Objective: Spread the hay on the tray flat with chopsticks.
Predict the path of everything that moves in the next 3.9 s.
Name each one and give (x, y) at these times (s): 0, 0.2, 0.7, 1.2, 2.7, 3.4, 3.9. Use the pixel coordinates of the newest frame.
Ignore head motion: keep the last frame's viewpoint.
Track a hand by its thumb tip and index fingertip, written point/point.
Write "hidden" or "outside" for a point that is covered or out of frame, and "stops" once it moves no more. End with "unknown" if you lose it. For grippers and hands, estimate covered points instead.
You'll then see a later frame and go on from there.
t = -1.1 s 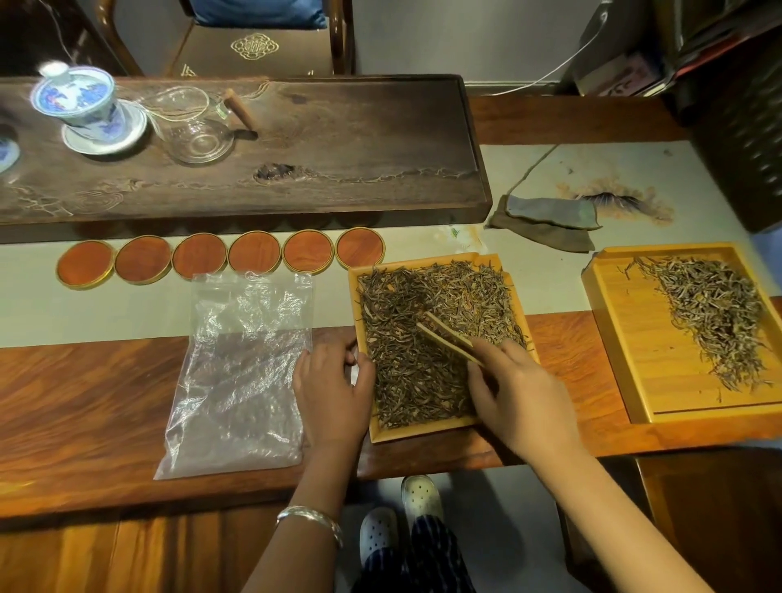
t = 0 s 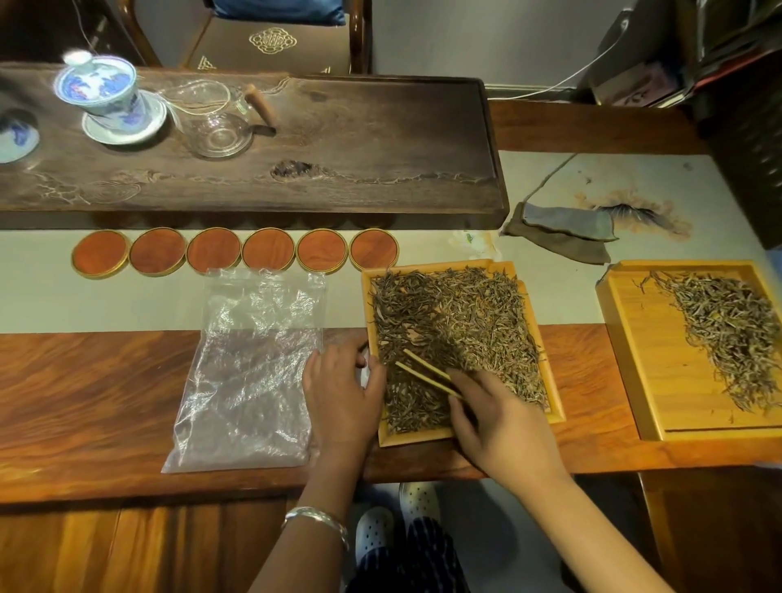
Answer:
bamboo chopsticks (tongs): (435, 375) (448, 374) (450, 386) (499, 369) (441, 180) (451, 191) (451, 191)
left hand: (369, 357)/(368, 357) (370, 358)/(369, 360) (368, 360)/(367, 364) (370, 359)/(368, 360) (371, 356)/(370, 350) (372, 359)/(373, 364) (372, 344)/(384, 346)
right hand: (449, 401)/(447, 372) (463, 403)/(459, 371) (467, 412)/(463, 382) (512, 399)/(511, 372) (433, 185)/(460, 175) (555, 358)/(541, 356) (567, 339)/(550, 344)

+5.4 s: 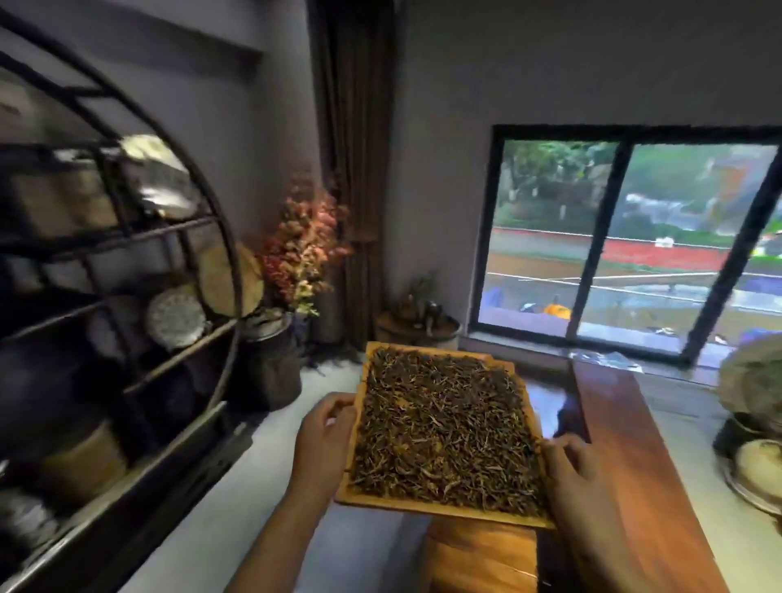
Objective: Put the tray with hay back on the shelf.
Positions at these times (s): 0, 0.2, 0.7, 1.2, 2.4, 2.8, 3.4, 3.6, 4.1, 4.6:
square wooden tray of hay: (445, 428) (262, 433) outside outside outside outside outside outside outside outside
left hand: (352, 408)/(367, 405) (143, 443)/(163, 438) outside outside outside outside outside outside outside outside
right hand: (544, 440)/(537, 462) (364, 414)/(358, 440) outside outside outside outside outside outside outside outside

